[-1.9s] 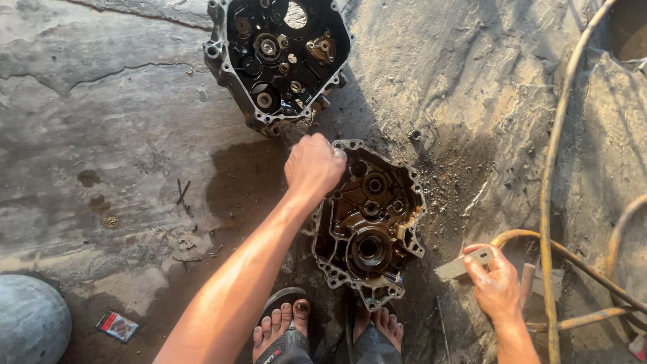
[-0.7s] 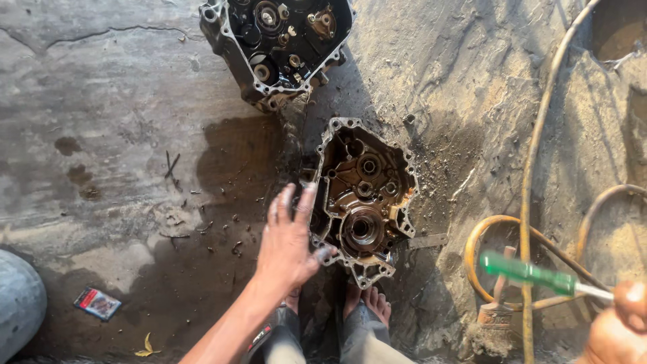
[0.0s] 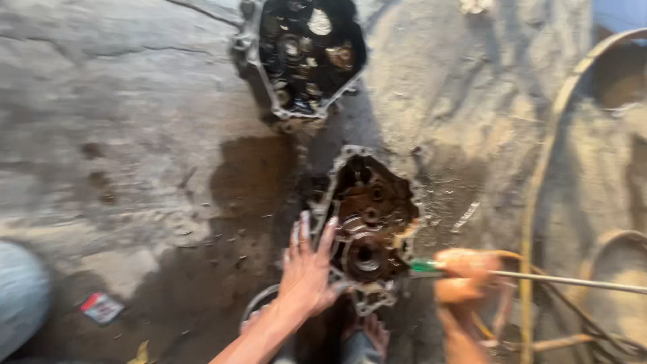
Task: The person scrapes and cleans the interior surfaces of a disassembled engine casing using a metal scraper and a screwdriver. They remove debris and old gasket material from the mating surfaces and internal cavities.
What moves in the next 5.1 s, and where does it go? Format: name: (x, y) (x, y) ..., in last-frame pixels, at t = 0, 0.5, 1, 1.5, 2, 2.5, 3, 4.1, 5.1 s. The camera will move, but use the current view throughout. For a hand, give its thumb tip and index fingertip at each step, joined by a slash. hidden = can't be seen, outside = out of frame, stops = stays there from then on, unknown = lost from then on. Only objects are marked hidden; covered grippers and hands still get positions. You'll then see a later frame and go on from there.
silver engine casing half with brown oily interior: (369, 227) (369, 217) (373, 211) (370, 217) (377, 219) (376, 220) (372, 229) (377, 219) (377, 219)
long screwdriver with green handle: (521, 276) (535, 270) (528, 278) (550, 284) (507, 261) (434, 318) (434, 319) (435, 286) (444, 285)
left hand: (349, 290)/(330, 217) (346, 278)/(325, 206) (338, 277)/(321, 242) (334, 281)/(319, 240) (338, 279)/(323, 247) (344, 282)/(324, 244) (350, 284)/(325, 242) (349, 275)/(326, 229) (352, 278)/(329, 225)
right hand: (448, 251)/(460, 248) (478, 254)/(487, 254) (486, 253)/(491, 257) (530, 258)/(529, 267) (484, 260)/(480, 264) (446, 314)/(438, 309) (441, 319)/(437, 318) (426, 279)/(425, 274) (441, 283)/(439, 276)

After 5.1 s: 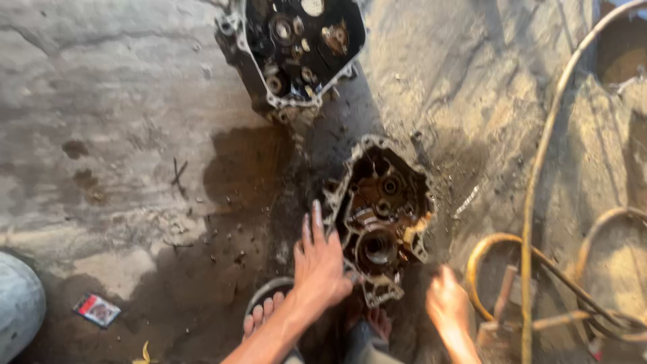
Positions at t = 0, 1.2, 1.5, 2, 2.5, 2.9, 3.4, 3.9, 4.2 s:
silver engine casing half with brown oily interior: (381, 217) (382, 212) (383, 214) (383, 213) (374, 221) (370, 222) (383, 190) (408, 249) (407, 267)
flat metal scraper blade: (431, 270) (431, 270) (431, 270) (435, 251) (457, 220) (459, 213) (429, 133) hidden hidden
long screwdriver with green handle: (445, 278) (446, 257) stops
left hand: (359, 278)/(333, 225) (355, 277)/(331, 231) (354, 276)/(333, 226) (336, 275)/(339, 232) (319, 265)/(326, 254) (330, 266)/(330, 262) (357, 152)/(357, 140) (377, 206)/(382, 186) (393, 236)/(404, 221)
right hand: (442, 276)/(440, 269) (414, 243)/(416, 242) (448, 254)/(449, 241) (431, 263)/(436, 249) (441, 249)/(444, 245) (457, 248)/(452, 245) (413, 196)/(418, 174) (460, 288)/(440, 262) (464, 302)/(452, 277)

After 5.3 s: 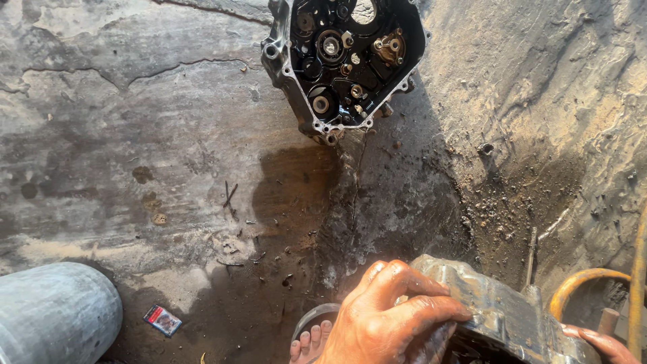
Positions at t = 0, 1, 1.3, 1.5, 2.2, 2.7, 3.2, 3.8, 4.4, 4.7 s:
silver engine casing half with brown oily interior: (495, 318) (486, 327) (483, 328) (481, 328) (447, 263) (434, 244) (435, 241) (436, 234) (435, 240) (436, 245)
flat metal scraper blade: hidden hidden hidden hidden (549, 219) (501, 195) (535, 270) (429, 314) (450, 263) (436, 266)
left hand: (455, 341)/(452, 316) (453, 345)/(427, 290) (436, 349)/(421, 296) (435, 347)/(421, 294) (409, 213)/(398, 199) (391, 187)/(382, 173) (361, 234)/(358, 215) (379, 250)/(365, 230) (379, 257)/(359, 237) (388, 275)/(367, 242)
right hand: (566, 352)/(555, 310) (554, 358)/(551, 326) (542, 346)/(543, 320) (536, 335)/(536, 311) (510, 238)/(504, 205) (477, 207)/(476, 184) (544, 282)/(540, 259) (432, 322)/(429, 305) (444, 264)/(437, 253) (439, 275)/(430, 260)

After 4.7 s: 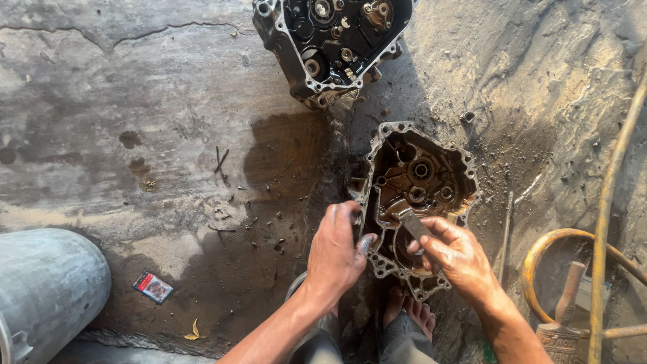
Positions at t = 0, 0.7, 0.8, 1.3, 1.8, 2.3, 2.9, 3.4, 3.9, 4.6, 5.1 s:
silver engine casing half with brown oily interior: (419, 207) (415, 204) (415, 204) (415, 204) (413, 208) (416, 202) (413, 197) (412, 189) (405, 185) (411, 190) (411, 190)
flat metal scraper blade: (418, 229) (422, 293) (424, 294) (499, 260) (473, 210) (466, 202) (509, 268) (493, 269) (483, 268) (479, 265) (451, 261)
left hand: (375, 236)/(355, 206) (401, 300)/(393, 299) (397, 294)/(391, 294) (312, 236)/(305, 204) (362, 232)/(341, 195) (351, 221)/(344, 178) (348, 175)/(364, 140) (415, 240)/(419, 226) (410, 233)/(403, 232) (387, 304)/(375, 306) (348, 268)/(337, 250)
right hand: (421, 237)/(412, 225) (427, 296)/(419, 284) (426, 296)/(418, 283) (499, 265)/(498, 254) (472, 212)/(466, 203) (469, 205)/(465, 196) (510, 271)/(506, 256) (496, 272)/(494, 255) (485, 272)/(481, 258) (482, 270)/(479, 255) (451, 267)/(447, 248)

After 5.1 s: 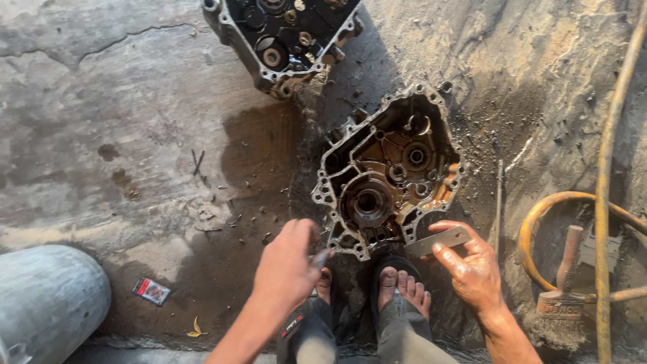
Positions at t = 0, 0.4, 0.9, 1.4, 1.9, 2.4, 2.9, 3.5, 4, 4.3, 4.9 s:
flat metal scraper blade: (437, 243) (427, 249) (425, 252) (425, 253) (424, 254) (402, 261) (377, 256) (399, 251) (398, 247) (364, 272) (328, 285)
left hand: (326, 256)/(314, 240) (341, 260)/(344, 241) (347, 258)/(345, 251) (347, 262)/(345, 248) (342, 256)/(345, 248) (338, 257)/(344, 251) (319, 245)/(323, 230) (335, 259)/(340, 251) (317, 241)/(312, 233) (320, 247)/(318, 236) (320, 239)/(321, 232)
right hand: (437, 249)/(432, 229) (426, 256)/(422, 239) (425, 258)/(420, 244) (425, 258)/(420, 244) (425, 260)/(420, 245) (403, 264)/(398, 251) (364, 260)/(361, 248) (396, 255)/(395, 243) (394, 253)/(393, 239) (367, 285)/(363, 273) (331, 290)/(323, 279)

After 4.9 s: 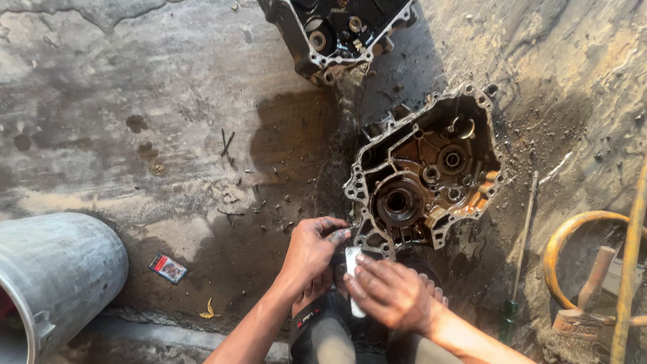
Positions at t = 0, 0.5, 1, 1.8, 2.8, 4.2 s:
silver engine casing half with brown oily interior: (425, 172) (431, 172) (425, 172) (421, 173) (428, 176) (431, 185)
flat metal scraper blade: (355, 281) (350, 271) (453, 232) (453, 241) (411, 245) (416, 268)
left hand: (346, 234)/(347, 226) (338, 225)/(341, 216) (357, 235)/(352, 226) (253, 186)/(236, 170) (361, 191)/(349, 170) (343, 221)/(344, 218)
right hand: (357, 286)/(350, 275) (352, 278)/(340, 264) (447, 240)/(448, 223) (448, 248)/(449, 231) (416, 254)/(405, 239) (418, 281)/(412, 256)

